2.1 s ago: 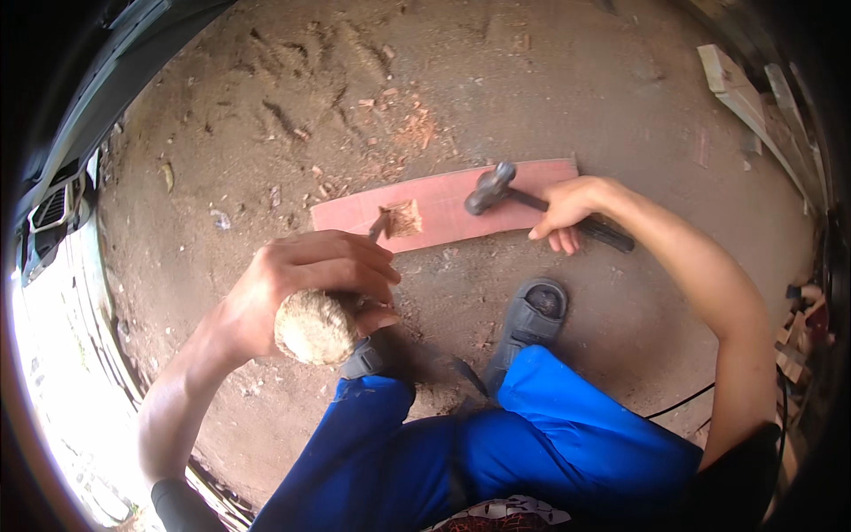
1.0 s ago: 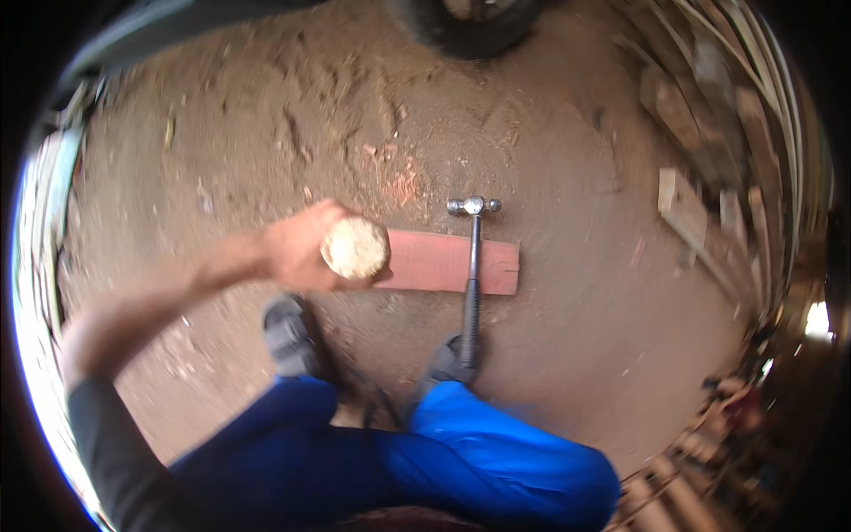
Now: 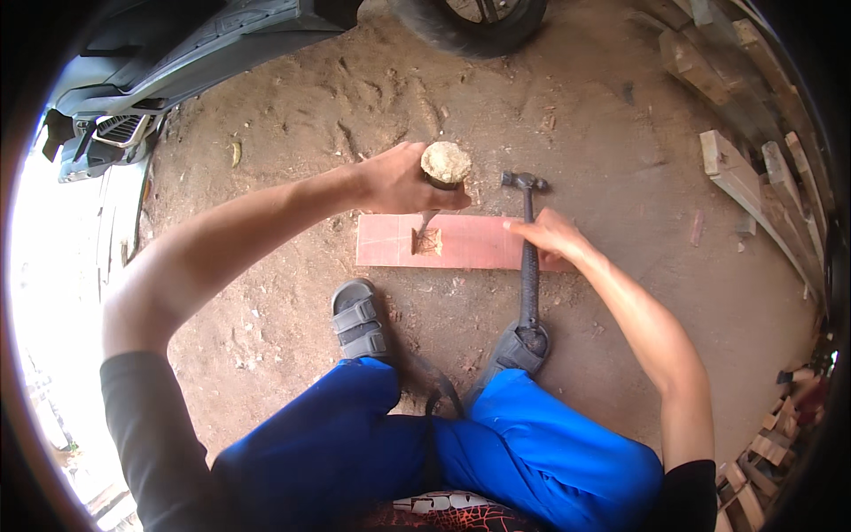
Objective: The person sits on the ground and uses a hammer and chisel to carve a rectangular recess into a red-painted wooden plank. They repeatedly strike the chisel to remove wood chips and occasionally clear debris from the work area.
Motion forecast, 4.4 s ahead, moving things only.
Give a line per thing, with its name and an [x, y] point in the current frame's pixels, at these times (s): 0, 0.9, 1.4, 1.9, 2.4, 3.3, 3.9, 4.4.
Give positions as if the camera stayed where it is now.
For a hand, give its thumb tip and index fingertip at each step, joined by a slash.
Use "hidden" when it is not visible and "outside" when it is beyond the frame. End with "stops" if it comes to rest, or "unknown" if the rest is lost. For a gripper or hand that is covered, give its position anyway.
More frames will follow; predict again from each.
ball-peen hammer with black handle: [529, 239] [555, 226] [573, 260] [561, 356] [539, 342] [523, 362] [542, 341] [537, 329]
chisel with frayed wooden handle: [439, 184] [420, 188] [397, 239] [412, 251] [428, 246] [432, 250] [440, 238] [439, 236]
left hand: [466, 203]/[449, 197] [444, 189]/[444, 188] [415, 251]/[414, 235] [433, 278]/[430, 257] [441, 270]/[437, 249] [454, 273]/[440, 253] [456, 253]/[450, 236] [454, 250]/[444, 236]
right hand: [508, 227]/[534, 249] [531, 206]/[539, 215] [557, 238]/[560, 238] [557, 340]/[559, 312] [543, 327]/[544, 281] [556, 369]/[558, 314] [566, 344]/[570, 325] [571, 333]/[574, 334]

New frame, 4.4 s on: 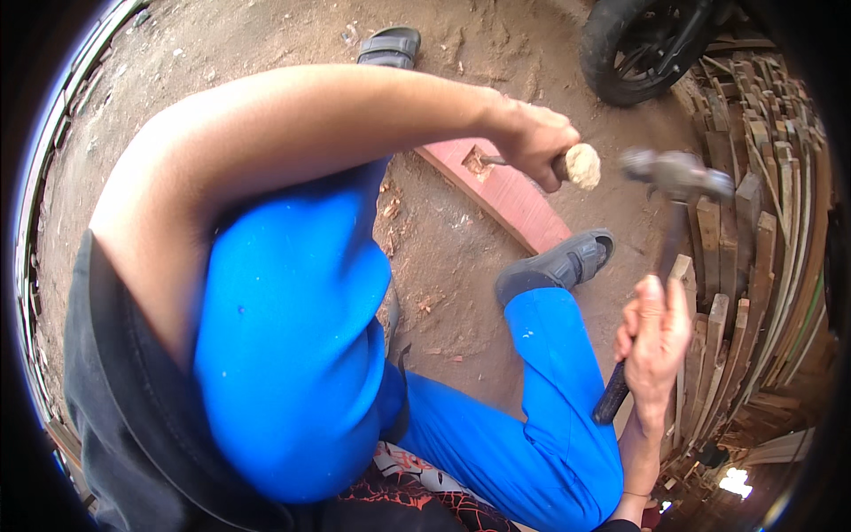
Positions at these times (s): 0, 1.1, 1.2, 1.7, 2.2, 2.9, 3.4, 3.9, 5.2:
ball-peen hammer with black handle: [664, 259] [654, 269] [652, 268] [654, 269] [621, 262] [697, 286] [651, 263] [651, 264] [678, 262]
chisel with frayed wooden handle: [545, 164] [552, 161] [551, 157] [541, 158] [544, 169] [551, 164] [554, 145] [547, 148] [550, 153]
left hand: [553, 182]/[546, 168] [546, 186]/[550, 167] [547, 184]/[552, 165] [537, 183]/[545, 167] [540, 195]/[542, 175] [550, 190]/[545, 172] [555, 170]/[556, 152] [546, 171]/[548, 155] [550, 170]/[547, 154]
right hand: [651, 285]/[638, 293] [647, 286]/[630, 309] [644, 287]/[628, 309] [647, 288]/[633, 309] [616, 289]/[615, 292] [660, 290]/[650, 290] [639, 276]/[627, 303] [637, 283]/[627, 303] [651, 285]/[639, 287]

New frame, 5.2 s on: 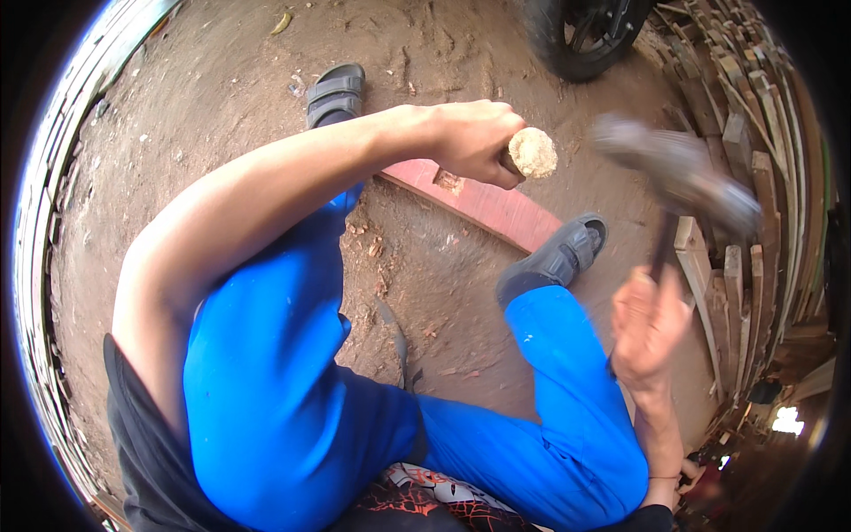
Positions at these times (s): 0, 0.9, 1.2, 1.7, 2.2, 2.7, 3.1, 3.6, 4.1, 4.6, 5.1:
ball-peen hammer with black handle: [662, 246] [667, 224] [675, 224] [666, 227] [638, 238] [663, 227] [663, 224] [637, 230] [646, 229] [672, 221] [627, 228]
chisel with frayed wooden handle: [508, 160] [513, 156] [513, 155] [509, 149] [508, 144] [507, 146] [505, 150] [501, 135] [494, 140] [499, 148] [500, 146]
left hand: [511, 178]/[506, 161] [512, 175]/[507, 161] [513, 174]/[506, 161] [515, 168]/[505, 154] [510, 164]/[507, 148] [512, 166]/[508, 149] [508, 171]/[503, 154] [508, 162]/[506, 142] [501, 170]/[504, 143] [503, 168]/[501, 152] [507, 170]/[508, 150]
right hand: [635, 280]/[626, 281] [639, 252]/[628, 283] [651, 253]/[632, 283] [649, 251]/[634, 285] [626, 259]/[619, 293] [633, 255]/[619, 277] [636, 247]/[622, 277] [626, 255]/[619, 276] [625, 265]/[620, 272] [623, 252]/[614, 252] [618, 247]/[611, 278]

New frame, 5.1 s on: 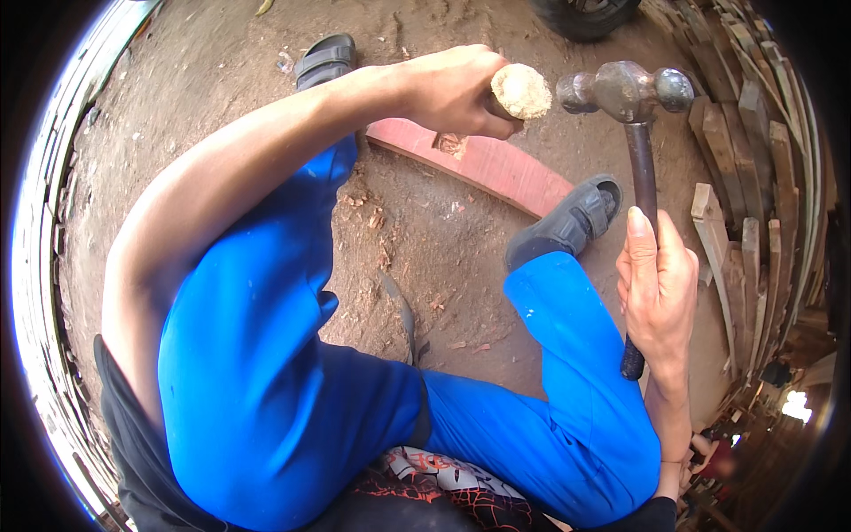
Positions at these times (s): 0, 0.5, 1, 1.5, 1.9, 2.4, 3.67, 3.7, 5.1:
ball-peen hammer with black handle: [644, 193] [633, 195] [643, 192] [615, 196] [621, 204] [587, 207] [553, 262] stops
chisel with frayed wooden handle: [499, 104] [498, 107] [497, 107] [491, 112] [483, 101] [473, 98] [450, 82] [450, 80] [448, 68]
left hand: [507, 129]/[508, 108] [511, 134]/[509, 111] [508, 135]/[508, 110] [501, 137]/[496, 116] [494, 130]/[502, 116] [491, 122]/[492, 104] [482, 90]/[470, 85] [481, 89]/[469, 84] [487, 76]/[458, 59]
right hand: [633, 213]/[627, 249] [620, 227]/[615, 247] [636, 216]/[623, 236] [607, 221]/[604, 231] [613, 232]/[611, 235] [590, 233]/[593, 254] [556, 276]/[564, 285] [556, 275]/[564, 284] [547, 282]/[559, 286]

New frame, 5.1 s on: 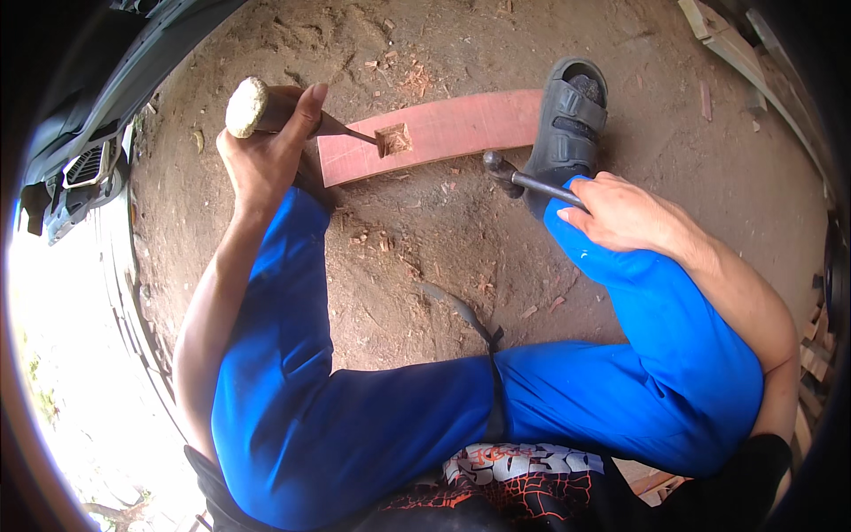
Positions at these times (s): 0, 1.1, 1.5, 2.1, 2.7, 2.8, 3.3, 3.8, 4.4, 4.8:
ball-peen hammer with black handle: [561, 196] [579, 125] [572, 135] [542, 134] [567, 127] [578, 127] [580, 147] [572, 222] [585, 171] [576, 169]
chisel with frayed wooden handle: [295, 117] [335, 111] [346, 101] [344, 99] [299, 143] [324, 170] [319, 155] [278, 100] [305, 91] [314, 89]
red wooden plank with a recess: [433, 132] [433, 132] [437, 136] [421, 132] [435, 142] [436, 140] [436, 140] [405, 142] stops
left hand: [323, 94]/[303, 97] [364, 101]/[352, 93] [376, 91]/[361, 83] [372, 87]/[360, 79] [333, 145]/[326, 133] [349, 179]/[343, 162] [345, 163]/[337, 153] [303, 92]/[298, 82] [331, 87]/[328, 74] [344, 81]/[339, 72]
right hand: [564, 215]/[587, 209] [555, 109]/[572, 127] [552, 118]/[554, 133] [519, 112]/[527, 138] [539, 102]/[551, 127] [553, 107]/[563, 130] [557, 117]/[560, 138] [539, 210]/[556, 223] [555, 152]/[570, 162] [538, 148]/[555, 162]

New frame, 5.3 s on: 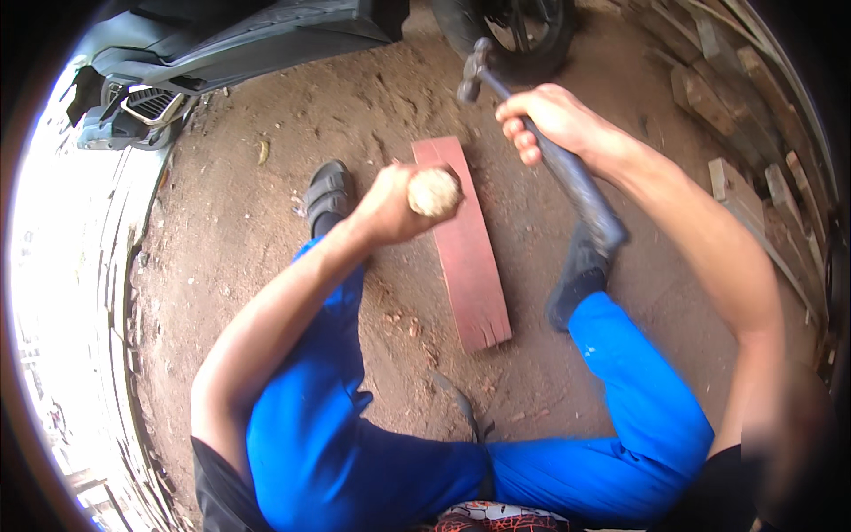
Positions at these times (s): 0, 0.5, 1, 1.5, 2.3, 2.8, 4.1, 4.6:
ball-peen hammer with black handle: [539, 140] [486, 121] [483, 148] [463, 125] [603, 221] [632, 278] [618, 280] [599, 247]
chisel with frayed wooden handle: [433, 196] [437, 209] [428, 204] [418, 212] [438, 234] [473, 241] [494, 216] [492, 193]
red wooden plank with a recess: [464, 246] [464, 246] [468, 259] [478, 283] stops
left hand: [457, 210]/[452, 191] [450, 224]/[450, 201] [446, 217]/[447, 204] [436, 222]/[444, 208] [457, 246]/[466, 227] [484, 266]/[488, 234] [507, 233]/[485, 220] [503, 212]/[484, 203]
right hand: [500, 109]/[509, 123] [447, 116]/[457, 125] [451, 144]/[467, 149] [432, 110]/[446, 132] [570, 204]/[594, 220] [637, 302]/[640, 334] [603, 311]/[607, 341] [623, 269]/[612, 307]

